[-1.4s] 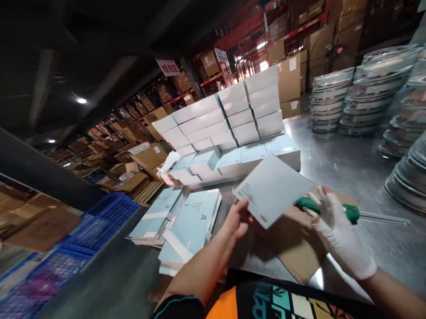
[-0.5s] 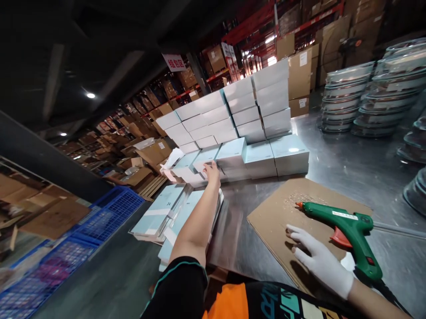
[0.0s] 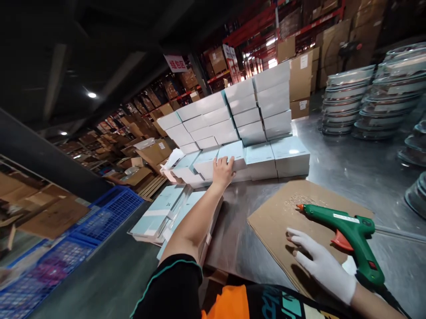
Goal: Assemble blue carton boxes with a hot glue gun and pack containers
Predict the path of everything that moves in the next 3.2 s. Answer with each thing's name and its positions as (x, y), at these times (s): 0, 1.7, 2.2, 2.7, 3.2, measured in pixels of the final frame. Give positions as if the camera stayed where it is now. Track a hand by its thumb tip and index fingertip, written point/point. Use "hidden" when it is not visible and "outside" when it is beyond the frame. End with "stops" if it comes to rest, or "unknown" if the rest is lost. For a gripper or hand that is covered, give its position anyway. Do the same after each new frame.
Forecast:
light blue carton box: (184, 220) (184, 220) (227, 236) (280, 256) (297, 262)
left hand: (233, 170)/(234, 156) (197, 165)/(190, 165) unknown
right hand: (293, 250)/(285, 241) (289, 245)/(284, 240) (289, 247)/(284, 244) (326, 229)/(303, 201) (384, 290)/(325, 200)

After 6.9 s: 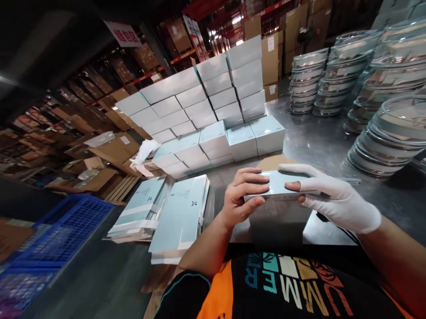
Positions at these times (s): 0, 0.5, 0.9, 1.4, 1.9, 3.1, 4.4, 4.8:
light blue carton box: (276, 199) (309, 206) (244, 151) (272, 186) (275, 201) (257, 193) (259, 194) (264, 195)
green hot glue gun: (321, 215) (321, 215) (321, 215) (321, 215) (321, 215) (338, 168) (309, 183) (308, 184)
lidded glass container: (403, 121) (403, 121) (387, 134) (355, 159) (268, 186) hidden hidden hidden
left hand: (266, 201)/(272, 192) (275, 206)/(278, 172) (237, 184)/(216, 165) (263, 204)/(245, 184) (266, 213)/(248, 189) (249, 186)/(241, 178) (246, 184)/(241, 178) (255, 193)/(250, 184)
right hand: (298, 198)/(287, 188) (306, 187)/(305, 137) unknown

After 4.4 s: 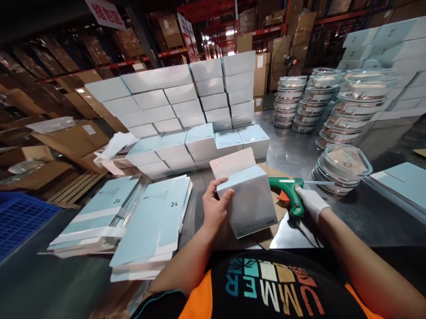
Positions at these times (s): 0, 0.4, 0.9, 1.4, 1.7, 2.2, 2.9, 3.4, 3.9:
light blue carton box: (246, 198) (252, 199) (246, 200) (244, 201) (242, 204) (254, 203) (228, 132) stops
light blue carton box: (154, 220) (154, 220) (154, 220) (154, 220) (154, 220) (154, 220) (171, 207) (182, 199) (240, 193)
left hand: (233, 188)/(227, 181) (242, 197)/(236, 187) (238, 201)/(221, 192) (241, 209)/(240, 193) (243, 212)/(245, 201) (242, 217)/(243, 193) unknown
right hand: (290, 181)/(293, 191) (263, 179)/(261, 168) (259, 201)/(274, 181) (261, 203)/(263, 188) (262, 208)/(252, 198) (261, 217)/(258, 189) (239, 135)/(239, 133) (240, 187)/(236, 169) (281, 217)/(250, 178)

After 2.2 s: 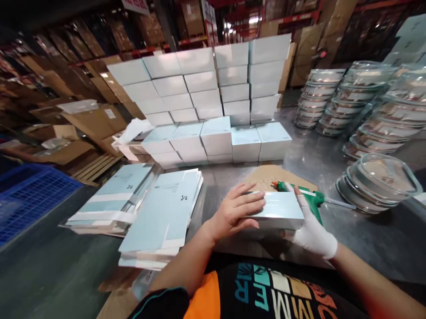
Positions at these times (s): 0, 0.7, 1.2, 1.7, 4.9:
light blue carton box: (276, 214) (248, 129) stops
light blue carton box: (163, 211) (181, 202) (193, 196) (265, 203) (272, 217)
green hot glue gun: (308, 197) (308, 197) (308, 197) (308, 197) (308, 209)
right hand: (278, 228)/(277, 197) (259, 133)/(259, 131) (259, 193)/(253, 170) (327, 250)/(276, 186) (315, 186)/(308, 190)

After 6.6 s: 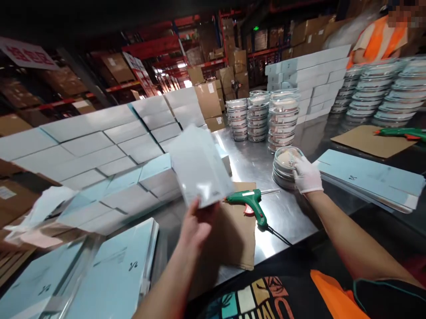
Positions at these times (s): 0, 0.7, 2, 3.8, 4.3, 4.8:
light blue carton box: (200, 167) hidden (209, 232) (190, 227) (192, 226) (191, 235)
lidded glass container: (289, 161) (300, 148) hidden hidden hidden hidden
right hand: (293, 169)/(290, 170) (309, 154)/(305, 144) (223, 201)/(224, 192) unknown

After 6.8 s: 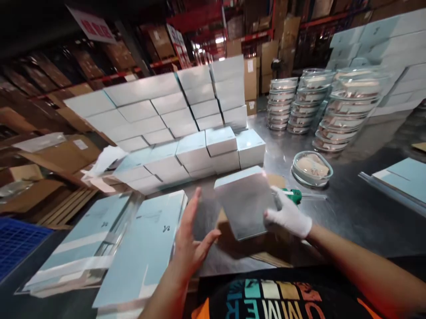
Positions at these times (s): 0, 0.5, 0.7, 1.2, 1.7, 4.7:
light blue carton box: (246, 202) (249, 136) (251, 136) (255, 134) stops
light blue carton box: (143, 248) (143, 248) (150, 239) (157, 246) (242, 199) (275, 238)
left hand: (216, 229)/(196, 198) (145, 231)/(134, 234) (143, 232)/(128, 238) (166, 209)/(153, 213) (234, 210)/(209, 185) (241, 217)/(234, 198)
right hand: (262, 208)/(262, 185) (259, 134)/(260, 135) (258, 139)/(260, 137) (249, 153)/(252, 148) unknown

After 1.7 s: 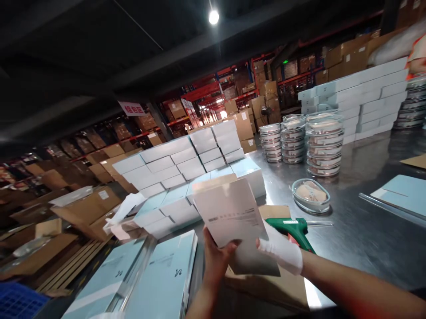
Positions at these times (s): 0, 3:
light blue carton box: (234, 223) (261, 252)
left hand: (238, 242)/(214, 221) (238, 241)/(234, 228)

